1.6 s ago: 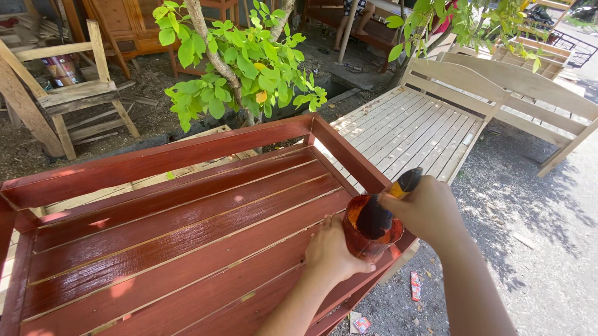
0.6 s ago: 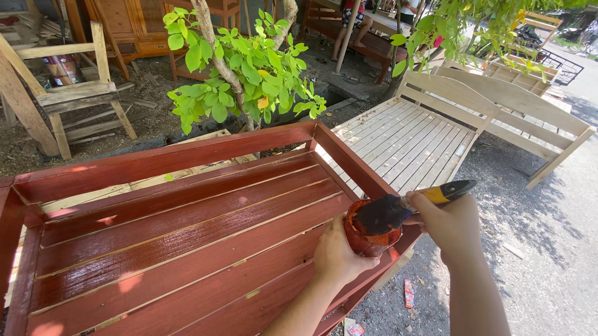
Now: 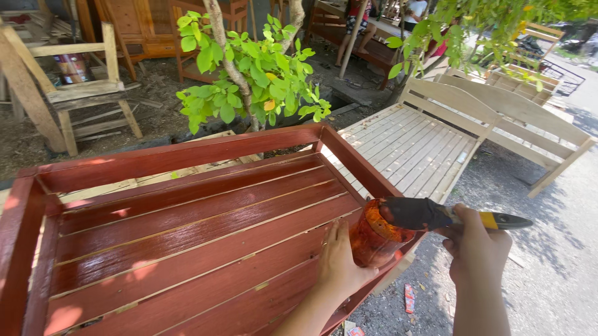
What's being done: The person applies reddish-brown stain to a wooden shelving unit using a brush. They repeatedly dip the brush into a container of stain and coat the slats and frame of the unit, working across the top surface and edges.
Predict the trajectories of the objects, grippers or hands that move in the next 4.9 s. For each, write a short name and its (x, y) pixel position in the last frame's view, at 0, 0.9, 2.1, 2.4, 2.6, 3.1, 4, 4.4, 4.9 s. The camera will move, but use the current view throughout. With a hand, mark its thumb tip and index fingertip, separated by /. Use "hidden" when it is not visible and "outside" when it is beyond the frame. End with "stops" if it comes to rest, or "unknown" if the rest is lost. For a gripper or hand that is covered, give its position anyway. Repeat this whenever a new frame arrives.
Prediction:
paintbrush with yellow and black handle: (453, 217) (109, 242) (298, 197) (321, 191) (328, 180) (348, 171) (311, 188) (358, 176) (347, 191)
red stain-coated plastic container: (378, 234) (337, 234) stops
left hand: (376, 270)/(342, 220) outside/(90, 319) (269, 276)/(243, 247) (305, 264)/(281, 236) (313, 256)/(288, 229) (326, 241)/(301, 215) (299, 247)/(278, 217) (313, 240)/(301, 209) (332, 244)/(315, 213)
right hand: (460, 208)/(458, 211) (87, 246)/(91, 241) (289, 201)/(294, 196) (314, 195)/(324, 189) (322, 191)/(334, 181) (342, 179)/(351, 171) (301, 197)/(315, 190) (347, 183)/(360, 173) (338, 200)/(356, 189)

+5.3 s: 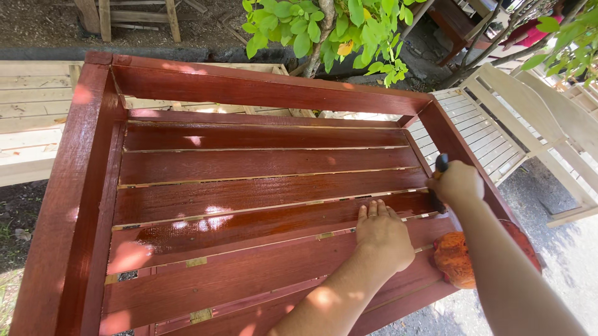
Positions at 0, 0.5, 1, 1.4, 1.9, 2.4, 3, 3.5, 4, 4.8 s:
paintbrush with yellow and black handle: (438, 179) (384, 186) (311, 202) (226, 208) (190, 184) (225, 190) (194, 178) (183, 151) (267, 181) (506, 161)
red stain-coated plastic container: (469, 258) (469, 258) (469, 258) (469, 258) (469, 258) (469, 258) (469, 258) (469, 258) (469, 258) (535, 277)
left hand: (400, 239)/(384, 202) (340, 254)/(324, 207) (275, 292)/(246, 245) (220, 296)/(202, 252) (211, 290)/(185, 248) (174, 279)/(159, 254) (173, 278)/(155, 245) (180, 278)/(154, 244) (203, 271)/(176, 242) (450, 281)/(399, 209)
right hand: (426, 184)/(442, 178) (367, 189)/(386, 187) (292, 203)/(301, 192) (204, 213)/(213, 198) (169, 180)/(170, 175) (211, 187)/(218, 178) (178, 174)/(188, 168) (166, 152)/(177, 150) (254, 180)/(258, 176) (491, 159)/(490, 157)

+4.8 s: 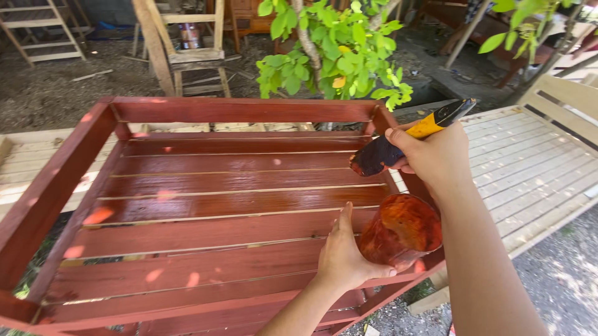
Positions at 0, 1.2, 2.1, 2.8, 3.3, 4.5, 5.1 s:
paintbrush with yellow and black handle: (411, 135) (332, 192) (208, 184) outside (119, 330) (219, 240) (166, 197)
red stain-coated plastic container: (400, 233) (240, 197) outside outside outside (77, 320) outside
left hand: (392, 275)/(343, 203) (280, 236)/(235, 196) (119, 323)/(44, 281) outside/(59, 307) outside/(78, 308) (175, 308)/(101, 269) (129, 332)/(22, 331)
right hand: (392, 135)/(397, 134) (336, 197)/(345, 192) (200, 170)/(207, 181) outside/(77, 332) outside/(121, 304) (211, 239)/(212, 228) (154, 190)/(160, 188)

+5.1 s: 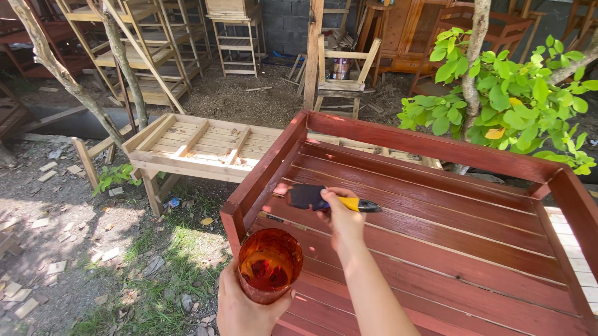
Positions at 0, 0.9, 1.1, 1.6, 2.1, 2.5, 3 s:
paintbrush with yellow and black handle: (332, 200) (330, 205) (364, 218) (494, 269) outside (573, 287) (464, 274)
red stain-coated plastic container: (269, 266) (275, 265) (301, 262) (370, 263) (453, 279) (475, 283) (376, 253)
left hand: (291, 289)/(237, 255) (295, 290)/(249, 249) (318, 290)/(274, 244) (393, 297)/(346, 245) (473, 321)/(425, 253) (491, 327)/(443, 255) (401, 292)/(358, 242)
right hand: (326, 192)/(329, 191) (322, 200)/(326, 199) (357, 215)/(363, 215) (483, 265)/(490, 264) (587, 287)/(596, 284) (571, 300)/(583, 298) (466, 284)/(478, 273)

